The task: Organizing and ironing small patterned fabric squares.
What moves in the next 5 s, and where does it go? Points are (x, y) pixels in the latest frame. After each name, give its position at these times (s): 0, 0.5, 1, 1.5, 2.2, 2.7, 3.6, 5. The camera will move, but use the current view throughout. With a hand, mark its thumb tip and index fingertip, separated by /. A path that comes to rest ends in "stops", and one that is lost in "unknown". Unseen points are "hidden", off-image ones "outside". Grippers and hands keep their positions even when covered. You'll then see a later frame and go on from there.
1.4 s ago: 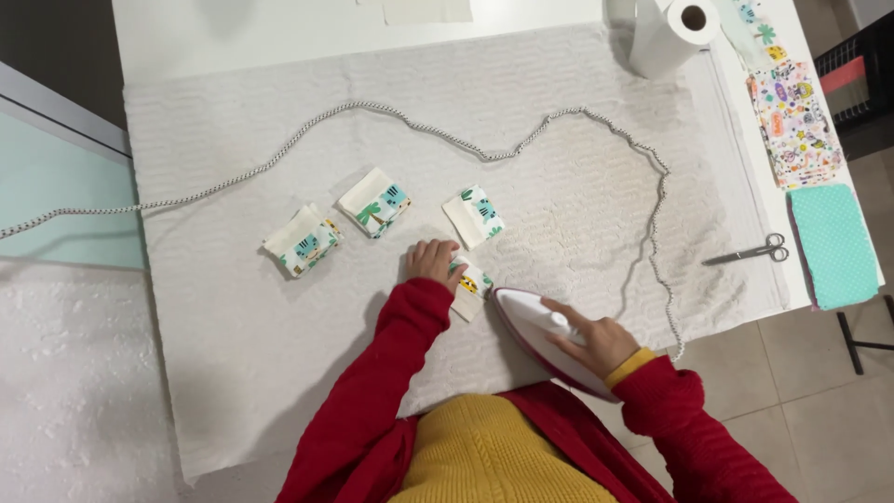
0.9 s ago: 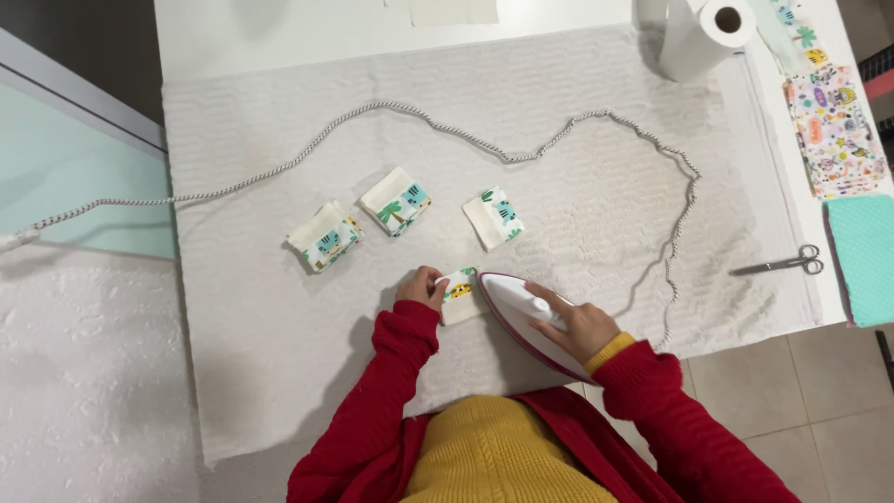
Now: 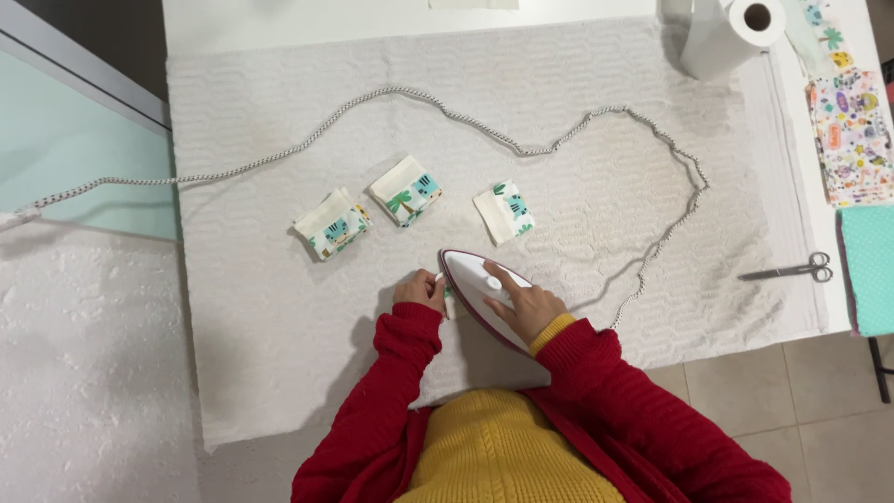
white and purple clothes iron: (490, 298) (494, 289) (525, 309) (488, 305) (518, 315) (580, 321) (598, 292) (598, 290)
cream fabric square with yellow giraffe print: (454, 299) (455, 296) (465, 289) (468, 297) (471, 307) (468, 296) (489, 237) (500, 228)
cream fabric square with palm and teal tiger print: (405, 191) (405, 191) (405, 191) (405, 191) (405, 191) (405, 191) (405, 191) (493, 281)
left hand: (443, 280)/(436, 287) (443, 279)/(437, 286) (448, 279)/(441, 285) (424, 308)/(421, 302) (461, 320)/(442, 311) (452, 317)/(434, 311) (465, 227)/(453, 209) (474, 299)/(479, 291)
right hand: (488, 305)/(492, 265) (492, 296)/(497, 256) (522, 307)/(527, 270) (484, 311)/(491, 273) (510, 315)/(519, 279) (577, 318)/(581, 281) (595, 288)/(607, 254) (595, 284)/(602, 253)

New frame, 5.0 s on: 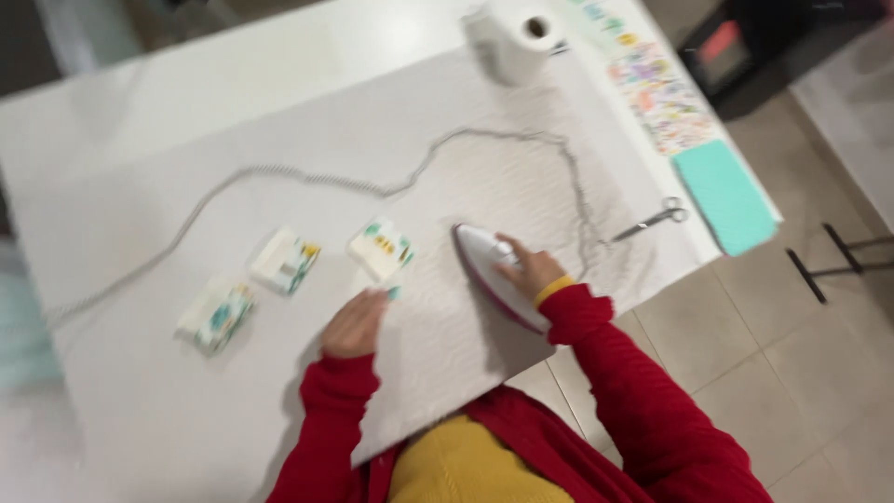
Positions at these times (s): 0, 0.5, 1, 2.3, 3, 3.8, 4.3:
white and purple clothes iron: (500, 274) (409, 316) (408, 320) (411, 328) (407, 333) (444, 315) (479, 319)
cream fabric square with palm and teal tiger print: (373, 293) hidden hidden hidden hidden (390, 308) (394, 302)
left hand: (376, 309)/(379, 300) (323, 351)/(319, 336) (324, 368)/(326, 356) (317, 372)/(305, 360) (313, 375)/(304, 362) (323, 337)/(319, 321) (380, 291)/(374, 272)
right hand: (495, 269)/(499, 237) (410, 329)/(394, 288) (408, 335)/(391, 301) (411, 343)/(391, 309) (404, 346)/(388, 310) (440, 326)/(434, 284) (474, 325)/(468, 283)

